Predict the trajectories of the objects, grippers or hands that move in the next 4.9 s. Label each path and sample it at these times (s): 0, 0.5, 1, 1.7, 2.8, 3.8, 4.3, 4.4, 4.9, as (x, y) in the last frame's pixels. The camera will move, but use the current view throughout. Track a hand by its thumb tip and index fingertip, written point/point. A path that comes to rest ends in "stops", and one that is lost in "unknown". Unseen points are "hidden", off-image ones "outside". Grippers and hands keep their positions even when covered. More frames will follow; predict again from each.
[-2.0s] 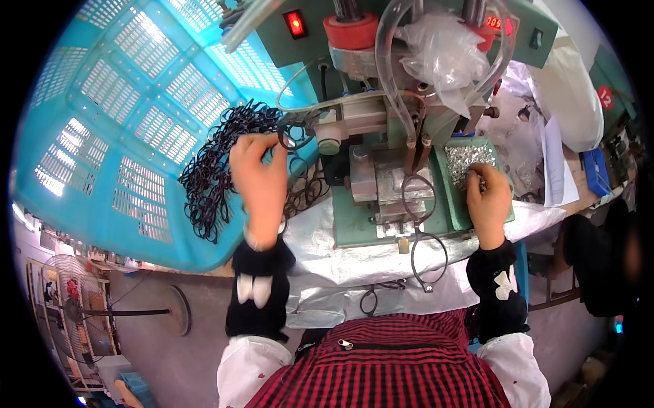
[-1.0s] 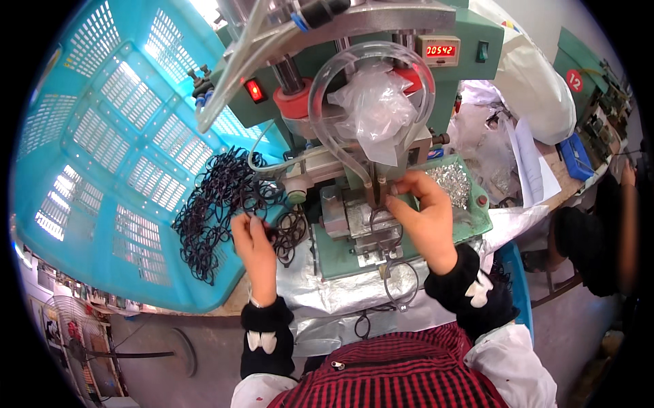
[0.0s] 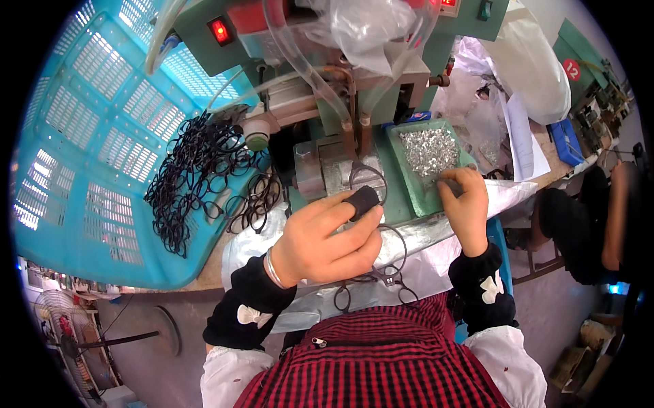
dark eyeglass frame: hidden hidden hidden (219, 184) (373, 221) (380, 226) (380, 226) (380, 226) hidden
dark eyeglass frame: hidden hidden hidden hidden hidden hidden (204, 185) (197, 210) (377, 219)
left hand: (367, 235)/(370, 235) (202, 243)/(200, 245) (211, 197)/(209, 194) (223, 194)/(222, 189) (315, 253)/(314, 242) (145, 171)/(145, 163) (198, 196)/(196, 190) (194, 219)/(193, 215) (369, 232)/(372, 235)
right hand: (447, 181)/(447, 174) (447, 174)/(447, 166) (469, 197)/(470, 190) (373, 164)/(386, 130) (439, 160)/(442, 157) (443, 182)/(442, 169) (365, 159)/(377, 122) (362, 160)/(373, 120) (450, 175)/(452, 155)

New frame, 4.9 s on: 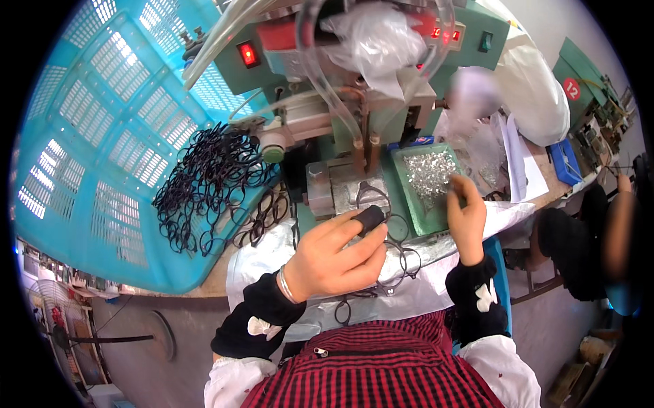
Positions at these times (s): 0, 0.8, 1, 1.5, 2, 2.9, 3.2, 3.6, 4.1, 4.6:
dark eyeglass frame: hidden hidden hidden (230, 171) (238, 200) (381, 238) stops
left hand: (373, 248)/(376, 250) (179, 224)/(180, 218) (188, 229)/(189, 224) (234, 181)/(232, 182) (242, 192)/(232, 184) (373, 249)/(379, 247) (372, 248)/(379, 245) (229, 276)/(224, 274) (220, 221)/(219, 217) (251, 211)/(250, 212)
right hand: (450, 196)/(452, 178) (440, 175)/(441, 172) (454, 195)/(454, 188) (407, 188)/(407, 177) (370, 183)/(391, 146) (452, 196)/(448, 182) (448, 211)/(448, 204) (457, 202)/(456, 199) (463, 212)/(464, 205) (384, 180)/(392, 155)

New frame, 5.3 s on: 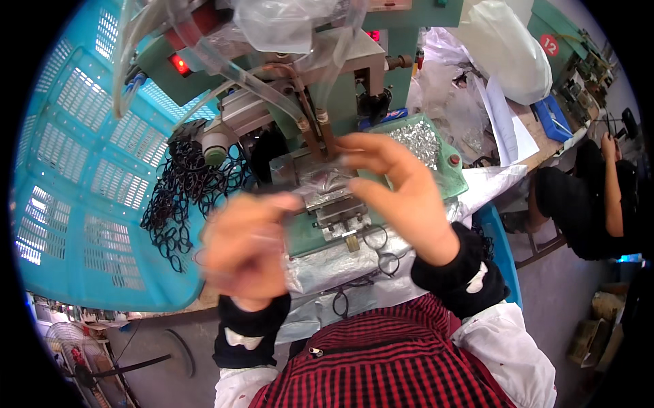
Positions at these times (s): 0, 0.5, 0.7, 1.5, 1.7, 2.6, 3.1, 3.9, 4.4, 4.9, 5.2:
dark eyeglass frame: (281, 202) (357, 225) (358, 237) (357, 226) (357, 226) (357, 226) hidden hidden hidden hidden hidden
dark eyeglass frame: hidden hidden hidden hidden (198, 203) (354, 224) (354, 224) (353, 225) (353, 225) (353, 225) hidden
dark eyeglass frame: hidden hidden hidden hidden hidden hidden hidden hidden hidden (268, 229) (354, 224)
left hand: (275, 226)/(273, 222) (349, 244)/(356, 239) (336, 286)/(327, 274) (189, 223)/(190, 219) (202, 209)/(204, 207) (340, 238)/(348, 234) (346, 265)/(343, 255) (190, 240)/(187, 243) (198, 214)/(198, 217) (270, 254)/(263, 255) (350, 238)/(354, 237)
right hand: (362, 184)/(358, 140) (421, 183)/(423, 179) (419, 177)/(421, 174) (458, 197)/(457, 187) (390, 177)/(387, 152) (403, 154)/(404, 124) (426, 174)/(430, 172) (462, 186)/(463, 177) (350, 162)/(356, 130) (353, 184)/(352, 136) (435, 162)/(438, 144)

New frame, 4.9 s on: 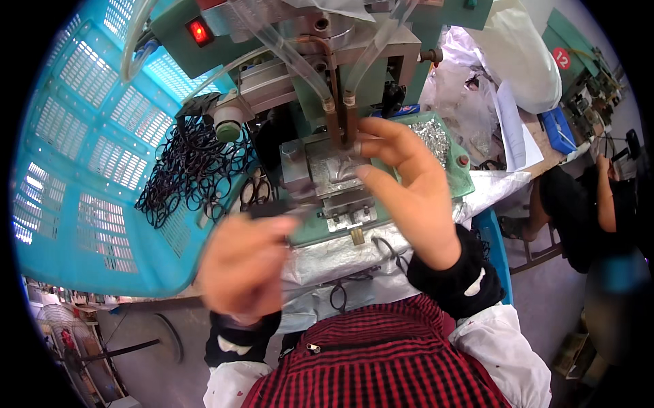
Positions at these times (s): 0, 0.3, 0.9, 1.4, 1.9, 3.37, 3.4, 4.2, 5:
dark eyeglass frame: (281, 216) (367, 217) (366, 219) (366, 219) (366, 219) hidden hidden hidden hidden
dark eyeglass frame: hidden hidden hidden hidden (222, 193) (366, 219) stops
dark eyeglass frame: hidden hidden hidden hidden hidden hidden hidden (215, 189) (368, 217)
left hand: (279, 243)/(272, 244) (359, 231)/(365, 230) (187, 239)/(184, 235) (211, 206)/(209, 200) (230, 199)/(229, 196) (186, 212)/(182, 206) (191, 209)/(187, 202) (228, 194)/(225, 195) (359, 234)/(363, 234)
right hand: (367, 176)/(370, 126) (445, 161)/(449, 143) (438, 164)/(438, 158) (468, 194)/(470, 186) (362, 156)/(372, 121) (440, 161)/(440, 156) (436, 161)/(436, 156) (365, 153)/(370, 124) (429, 146)/(434, 118)

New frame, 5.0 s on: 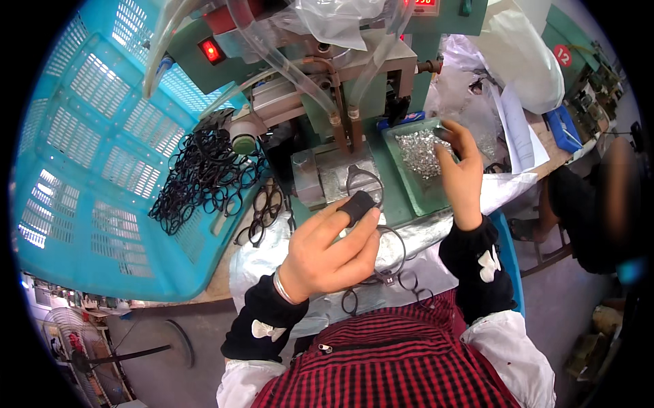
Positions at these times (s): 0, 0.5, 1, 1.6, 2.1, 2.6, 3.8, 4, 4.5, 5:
dark eyeglass frame: (374, 220) (360, 227) (372, 228) (372, 228) (372, 228) hidden hidden hidden hidden hidden
dark eyeglass frame: hidden hidden hidden (223, 191) (214, 148) (374, 222) stops
dark eyeglass frame: hidden hidden hidden hidden hidden hidden (226, 213) (224, 207) (207, 243) (372, 221)
left hand: (367, 237)/(371, 238) (355, 271)/(360, 257) (260, 211)/(254, 207) (236, 206)/(234, 202) (202, 178)/(201, 165) (369, 236)/(374, 235) (237, 229)/(230, 225) (234, 220)/(236, 211) (196, 251)/(223, 231) (364, 205)/(394, 226)
right hand: (433, 152)/(437, 125) (436, 177)/(439, 175) (433, 169)/(434, 164) (379, 160)/(379, 147) (356, 165)/(365, 126) (446, 165)/(452, 146) (462, 190)/(462, 181) (419, 173)/(417, 163) (362, 166)/(375, 128) (442, 152)/(449, 127)

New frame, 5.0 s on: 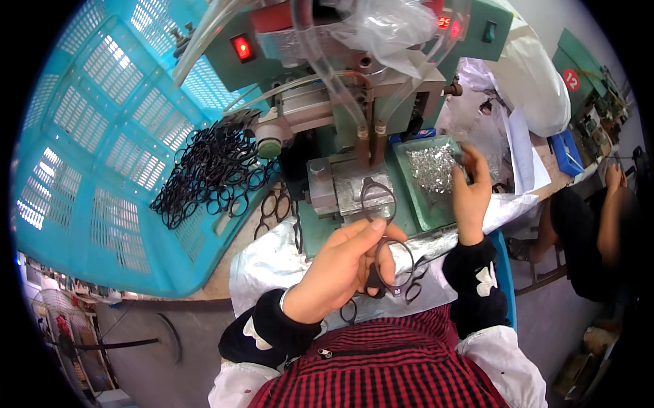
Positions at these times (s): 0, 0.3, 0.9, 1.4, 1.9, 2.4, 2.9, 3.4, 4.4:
dark eyeglass frame: hidden hidden hidden (251, 213) (262, 225) (258, 224) (242, 148) (384, 232) (384, 235)
left hand: (375, 217)/(402, 239) (379, 220)/(401, 236) (239, 190)/(233, 184) (261, 209)/(254, 216) (256, 218)/(263, 223) (255, 203)/(259, 176) (245, 163)/(239, 143) (371, 214)/(394, 232) (218, 206)/(225, 194)
right hand: (451, 170)/(459, 146) (439, 188)/(445, 181) (439, 175)/(440, 169) (446, 191)/(448, 184) (383, 176)/(399, 147) (380, 177)/(384, 169) (369, 181)/(382, 157) (459, 193)/(453, 179) (438, 191)/(437, 182)

